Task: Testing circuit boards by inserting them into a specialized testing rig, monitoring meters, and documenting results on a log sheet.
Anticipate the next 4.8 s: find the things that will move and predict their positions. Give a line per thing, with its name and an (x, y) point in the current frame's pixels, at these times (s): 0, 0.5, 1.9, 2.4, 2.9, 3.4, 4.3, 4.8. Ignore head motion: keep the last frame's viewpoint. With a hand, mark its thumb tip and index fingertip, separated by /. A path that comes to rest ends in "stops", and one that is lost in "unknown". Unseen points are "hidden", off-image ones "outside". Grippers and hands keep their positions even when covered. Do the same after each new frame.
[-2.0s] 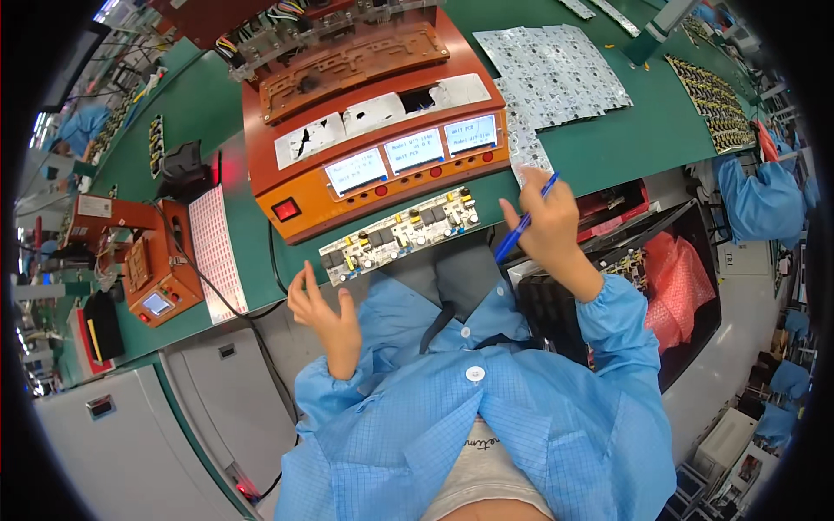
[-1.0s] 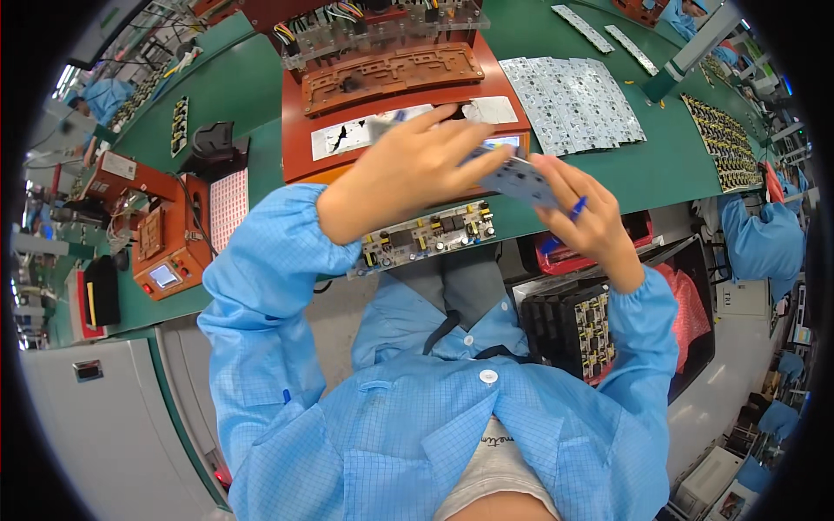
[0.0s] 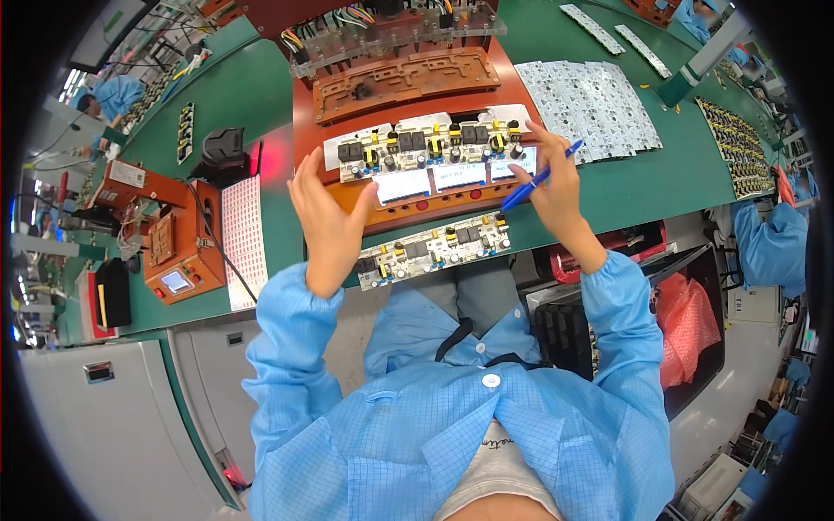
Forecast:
long white circuit board with yellow components: (427, 146) (407, 78) (403, 88) stops
blue marker pen: (540, 177) (516, 94) (461, 11) (393, 251) (398, 257) (453, 244) (388, 268) (389, 272)
clear wired test press with red-handled lever: (395, 36) (395, 36) (393, 74) (398, 80) stops
left hand: (374, 185)/(322, 151) (329, 140)/(307, 123) (334, 294)/(314, 282) (391, 287)/(360, 290) stops
right hand: (516, 171)/(541, 166) (505, 95)/(521, 86) outside (362, 272)/(373, 262) (375, 276)/(383, 263) (426, 261)/(434, 251) (371, 283)/(374, 272) (372, 284)/(375, 271)

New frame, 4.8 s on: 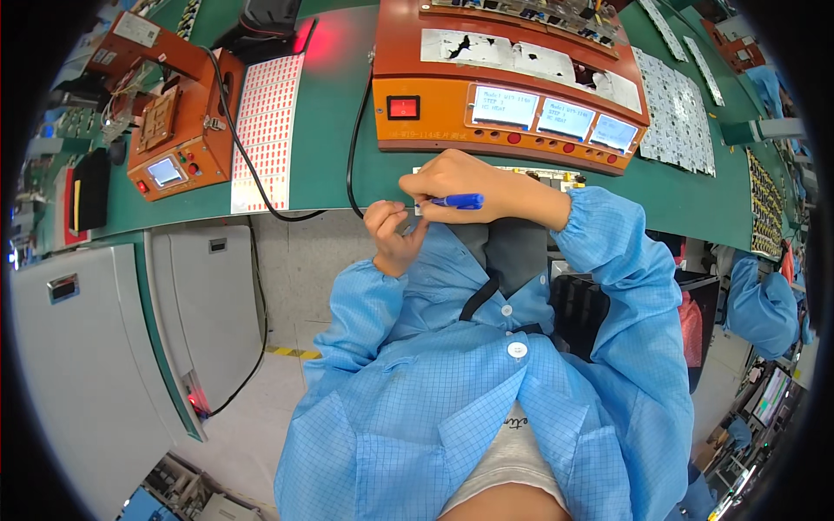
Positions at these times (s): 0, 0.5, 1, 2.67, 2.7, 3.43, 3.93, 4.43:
long white circuit board with yellow components: (499, 190) (499, 190) (502, 191) (315, 24) (315, 23) outside outside outside
blue marker pen: (453, 202) (601, 174) (572, 205) (668, 271) (667, 271) (662, 280) (656, 276) (665, 269)
left hand: (431, 214)/(403, 213) (430, 220)/(398, 199) (417, 217)/(411, 171) (295, 76)/(293, 91) (295, 74)/(293, 88) (307, 24)/(307, 46) (308, 25)/(304, 47) outside
right hand: (429, 210)/(436, 196) (557, 183)/(568, 178) (544, 207)/(554, 199) (662, 256)/(659, 254) (661, 258)/(658, 255) (650, 265)/(650, 260) (643, 259)/(643, 259) (658, 240)/(649, 239)

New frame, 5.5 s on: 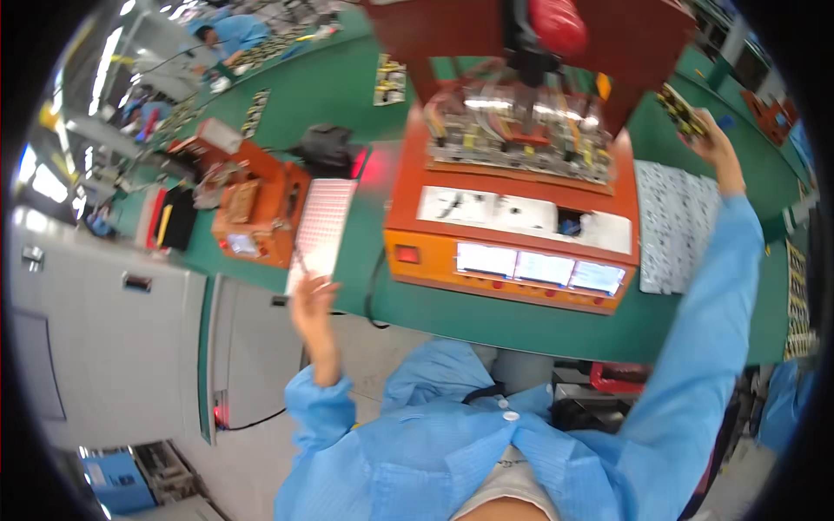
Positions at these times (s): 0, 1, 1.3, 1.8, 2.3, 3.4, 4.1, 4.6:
long white circuit board with yellow components: (518, 155) (518, 155) (518, 155) (518, 155) (518, 155) (511, 238) stops
long white circuit board with yellow components: (682, 112) (508, 316) (505, 304) (508, 305) (508, 305) (508, 305) (504, 308) (524, 135)
blue marker pen: hidden (666, 350) (649, 236) hidden hidden (619, 311) (589, 409) (627, 186)
clear wired test press with red-handled lever: (519, 137) (519, 137) (519, 137) (530, 144) (497, 94) (525, 102) stops
left hand: (326, 296)/(309, 278) (473, 346)/(495, 319) (464, 338)/(480, 291) (458, 290)/(437, 225) (432, 223)/(428, 197) (416, 251)/(420, 213) (424, 345)/(414, 306) (421, 160)/(431, 133)
right hand: (687, 108)/(679, 109) (640, 324)/(635, 330) (626, 132)/(690, 159) unknown

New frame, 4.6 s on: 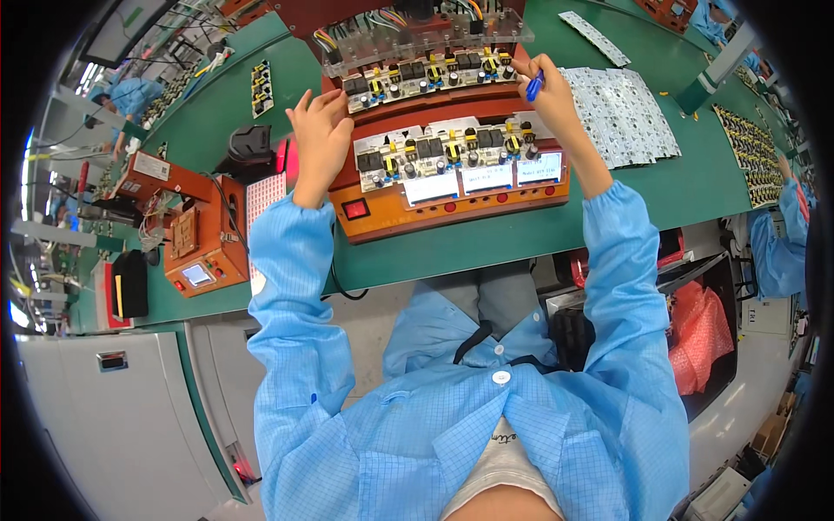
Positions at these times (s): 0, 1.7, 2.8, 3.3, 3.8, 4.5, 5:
long white circuit board with yellow components: (447, 151) (447, 151) (466, 246) stops
blue marker pen: (536, 86) hidden (572, 272) (449, 248) (429, 260) (488, 238) (480, 249)
clear wired test press with red-handled lever: (424, 39) hidden (431, 82) stops
left hand: (344, 122)/(346, 97) (351, 209)/(342, 171) (399, 285)/(386, 241) (417, 280)/(384, 255) (419, 280)/(386, 256) stops

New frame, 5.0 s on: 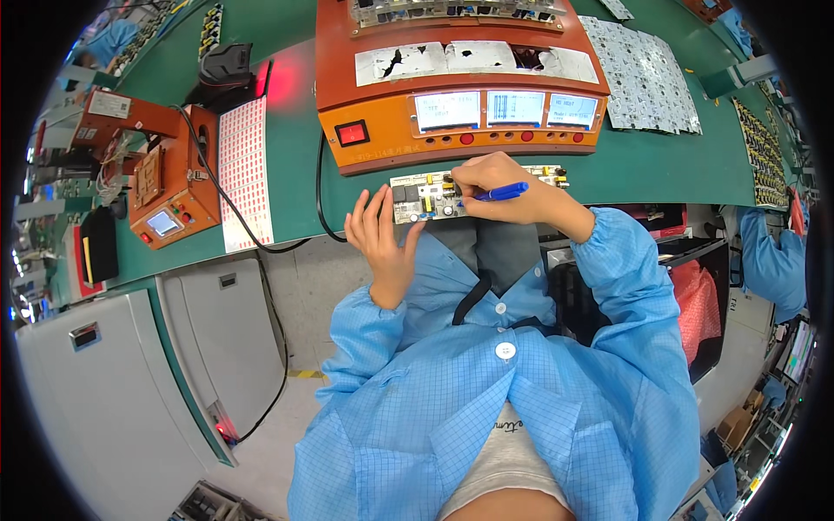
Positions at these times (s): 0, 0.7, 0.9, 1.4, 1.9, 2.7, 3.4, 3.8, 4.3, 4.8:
long white circuit board with yellow components: (477, 190) (483, 193) (482, 195) (472, 206) (267, 105) (269, 68) (277, 41) (285, 26) (266, 43) outside
long white circuit board with yellow components: (614, 8) (614, 8) (614, 8) (614, 8) (614, 8) outside outside (700, 143) (708, 222) (702, 232)
blue marker pen: (496, 194) (568, 192) (556, 196) (659, 186) (676, 213) (616, 21) (661, 11) (737, 234) (711, 312) (704, 320)
left hand: (422, 222)/(389, 191) (404, 223)/(391, 182) (406, 225)/(392, 185) (387, 249)/(371, 231) (259, 175)/(268, 183) (250, 121)/(260, 153) (258, 81)/(262, 105) (265, 69)/(271, 89) (257, 70)/(268, 94) (280, 8)/(276, 16)
right hand: (468, 207)/(480, 192) (538, 201)/(548, 192) (527, 205)/(539, 194) (641, 175)/(643, 176) (667, 195)/(669, 199) (601, 9)/(609, 13) (626, 4)/(647, 15) (711, 218)/(710, 201) (694, 298)/(695, 281) (695, 294)/(688, 264)

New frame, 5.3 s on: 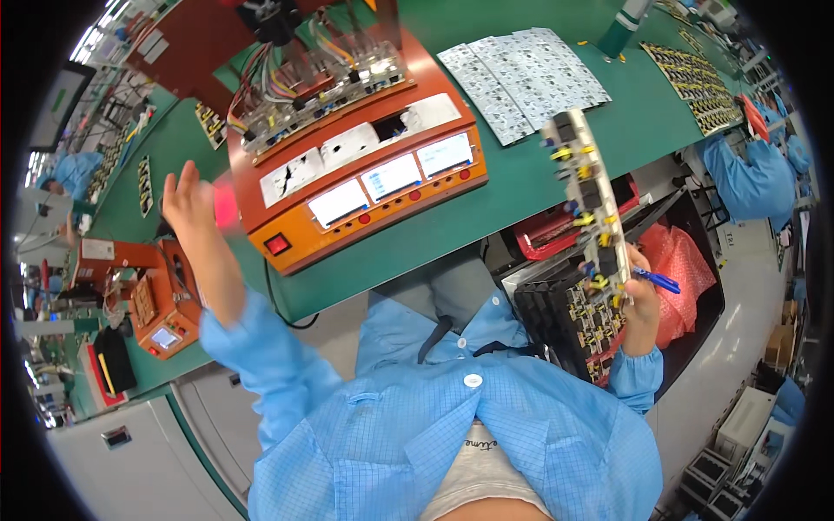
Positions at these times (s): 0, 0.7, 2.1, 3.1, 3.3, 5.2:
long white circuit board with yellow components: (589, 206) (399, 268) (393, 254) stops
blue marker pen: (654, 279) (547, 235) (543, 261) (541, 263) (541, 263) hidden
clear wired test press with red-handled lever: (322, 94) (322, 94) (322, 94) (322, 94) (322, 94) (315, 60)
left hand: (221, 190)/(192, 168) (398, 287)/(395, 240) (289, 251)/(254, 229) (291, 251)/(254, 230) (290, 251)/(254, 230) (308, 229)/(292, 197)
right hand: (630, 281)/(610, 254) (510, 226)/(522, 232) (514, 246)/(526, 255) stops

